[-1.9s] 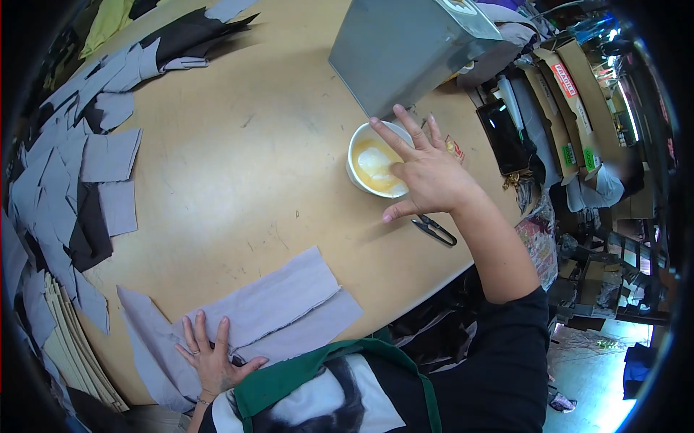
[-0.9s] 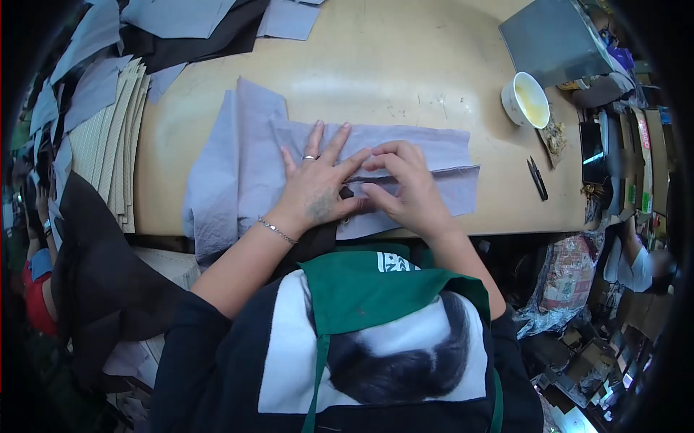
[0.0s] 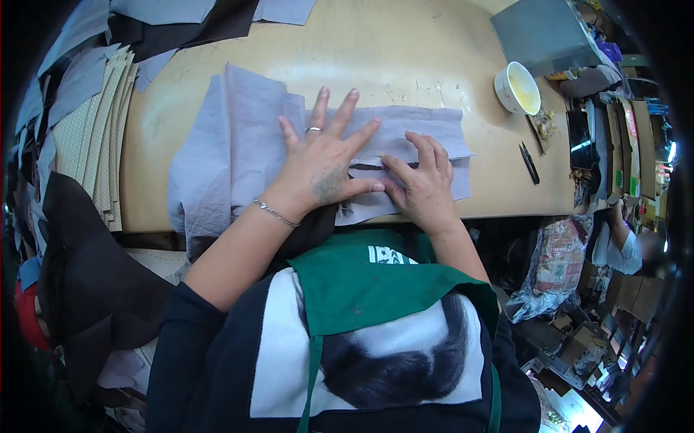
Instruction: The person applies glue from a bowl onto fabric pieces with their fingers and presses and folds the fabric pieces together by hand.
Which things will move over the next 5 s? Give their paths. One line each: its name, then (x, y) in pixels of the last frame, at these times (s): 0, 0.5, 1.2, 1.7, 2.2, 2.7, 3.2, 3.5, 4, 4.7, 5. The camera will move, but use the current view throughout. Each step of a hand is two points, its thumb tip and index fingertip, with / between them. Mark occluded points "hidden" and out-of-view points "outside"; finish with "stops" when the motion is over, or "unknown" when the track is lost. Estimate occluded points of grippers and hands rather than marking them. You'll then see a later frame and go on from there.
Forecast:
right hand: (384, 184)/(387, 164) (405, 179)/(419, 163) (360, 201)/(384, 161) (427, 178)/(447, 160) (391, 193)/(416, 160) (430, 178)/(448, 159) (436, 172)/(462, 154) (488, 161)/(508, 150) (523, 82)/(521, 95) (513, 90)/(516, 103) (521, 85)/(529, 88)

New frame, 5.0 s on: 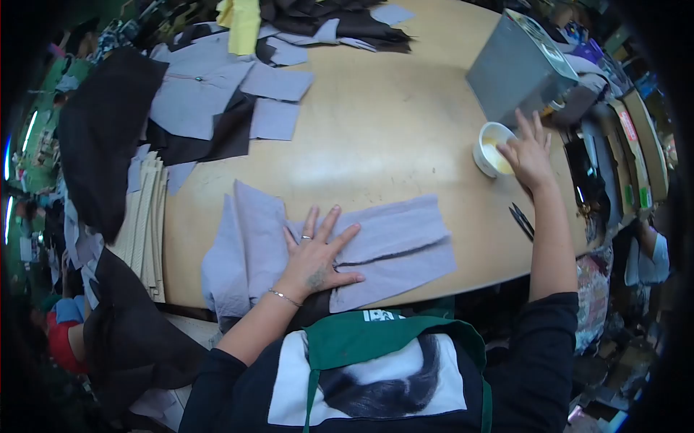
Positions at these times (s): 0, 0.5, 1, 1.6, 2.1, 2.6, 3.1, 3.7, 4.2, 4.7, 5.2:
left hand: (359, 280)/(355, 230) (414, 272)/(421, 223) unknown
right hand: (495, 148)/(509, 144) (526, 181)/(533, 166) (451, 246)/(455, 226) (436, 256)/(439, 231) (438, 254)/(442, 230) (438, 258)/(444, 235) (440, 259)/(437, 241) (409, 265)/(433, 241) (348, 290)/(365, 261) (376, 273)/(397, 249) (353, 287)/(365, 261)

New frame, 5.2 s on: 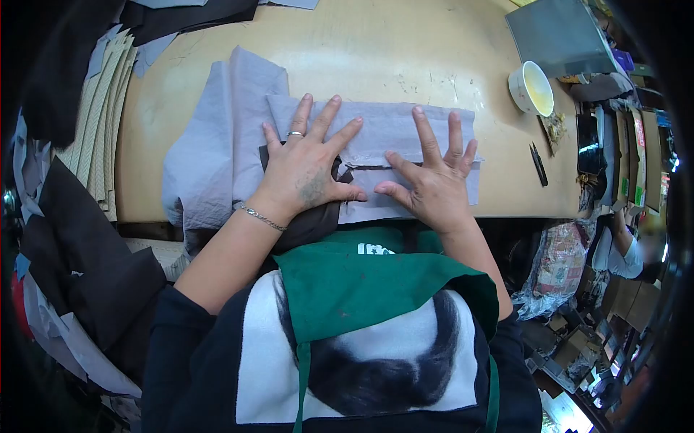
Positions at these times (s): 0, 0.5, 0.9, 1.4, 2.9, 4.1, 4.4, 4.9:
lavender and dark brown sewn fabric piece: (354, 166) (358, 165) (361, 165) (358, 164) (374, 158) (380, 153) stops
right hand: (377, 189)/(392, 160) (368, 188)/(382, 157) (396, 181)/(419, 146) (402, 177)/(419, 149) (458, 187)/(470, 160) (543, 94)/(548, 105) (581, 109)/(599, 97) (460, 169)/(467, 146)

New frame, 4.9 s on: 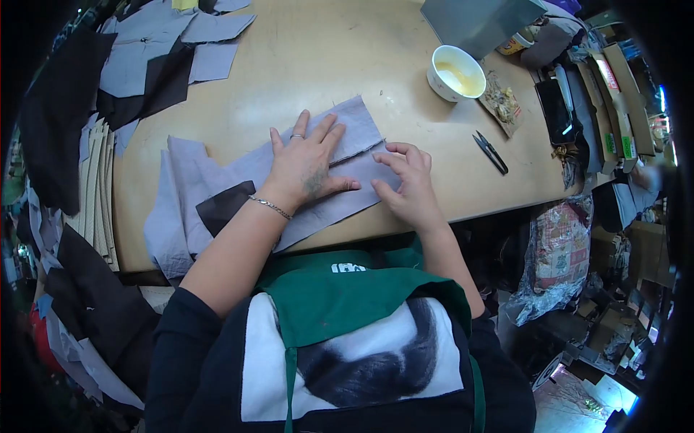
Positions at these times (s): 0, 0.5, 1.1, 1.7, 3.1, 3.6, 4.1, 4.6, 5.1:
lavender and dark brown sewn fabric piece: (281, 189) (278, 190) (275, 194) (276, 194) (271, 203) (264, 204) (266, 202) (272, 197) (267, 201)
left hand: (354, 187)/(337, 125) (350, 191)/(336, 126) (324, 193)/(332, 127) (314, 202)/(330, 128) (294, 221)/(286, 149) (290, 220)/(286, 150) (289, 223)/(284, 150) (287, 221)/(279, 152) (270, 223)/(252, 176)
right hand: (376, 184)/(378, 161) (367, 179)/(377, 142) (336, 192)/(336, 160) (365, 180)/(376, 138) (287, 214)/(334, 166) (280, 235)/(297, 183) (286, 230)/(292, 188) (460, 104)/(473, 96) (430, 57)/(446, 67)

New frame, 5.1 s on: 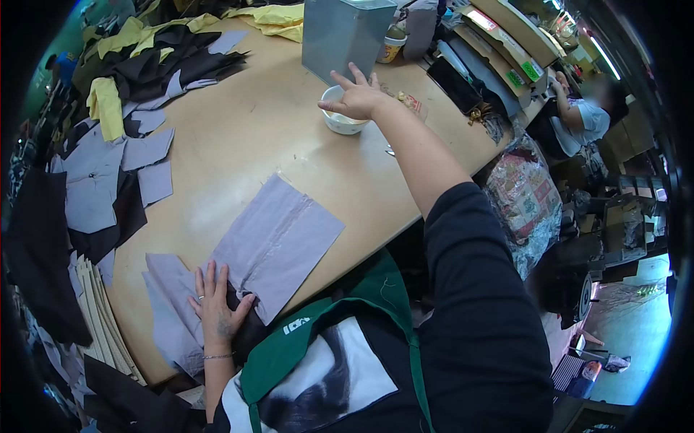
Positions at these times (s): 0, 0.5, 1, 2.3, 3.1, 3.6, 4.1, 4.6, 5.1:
lavender and dark brown sewn fabric piece: (241, 281) (241, 281) (241, 281) (234, 295) (234, 292) stops
left hand: (253, 299)/(224, 267) (252, 299)/(224, 267) (252, 299)/(223, 267) (234, 307)/(222, 269) (238, 303)/(222, 269) stops
right hand: (317, 108)/(338, 106) (329, 110)/(354, 103) (342, 75)/(368, 99) (268, 280)/(239, 280) (263, 283)/(241, 289) (263, 278)/(245, 278) (258, 292)/(236, 288) (259, 286)/(244, 283) (258, 286)/(239, 280)

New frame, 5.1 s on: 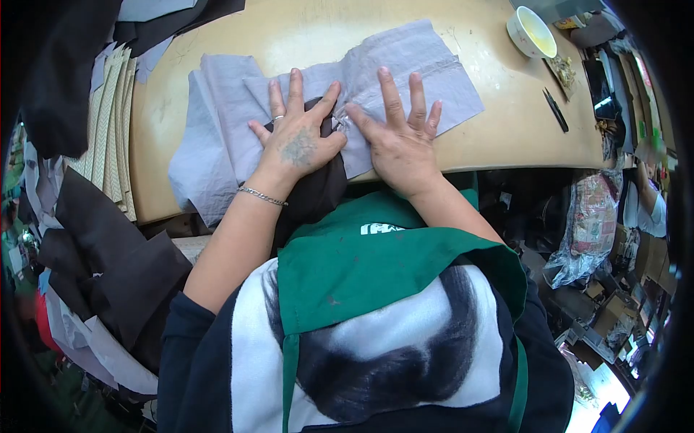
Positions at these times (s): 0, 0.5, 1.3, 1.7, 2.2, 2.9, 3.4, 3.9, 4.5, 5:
left hand: (338, 140)/(334, 89) (340, 139)/(334, 88) (354, 128)/(326, 73) (342, 71)/(330, 46) (346, 58)/(338, 56) (337, 57)/(332, 58) (339, 56)/(332, 58) (340, 58)/(334, 58) (348, 53)/(339, 55) (344, 53)/(336, 54)
right hand: (373, 131)/(352, 112) (376, 127)/(354, 109) (452, 91)/(448, 64) (392, 99)/(368, 73) (376, 111)/(343, 83) (357, 121)/(325, 91) (351, 126)/(324, 98) (365, 128)/(334, 103) (369, 116)/(334, 83) (382, 143)/(353, 126)

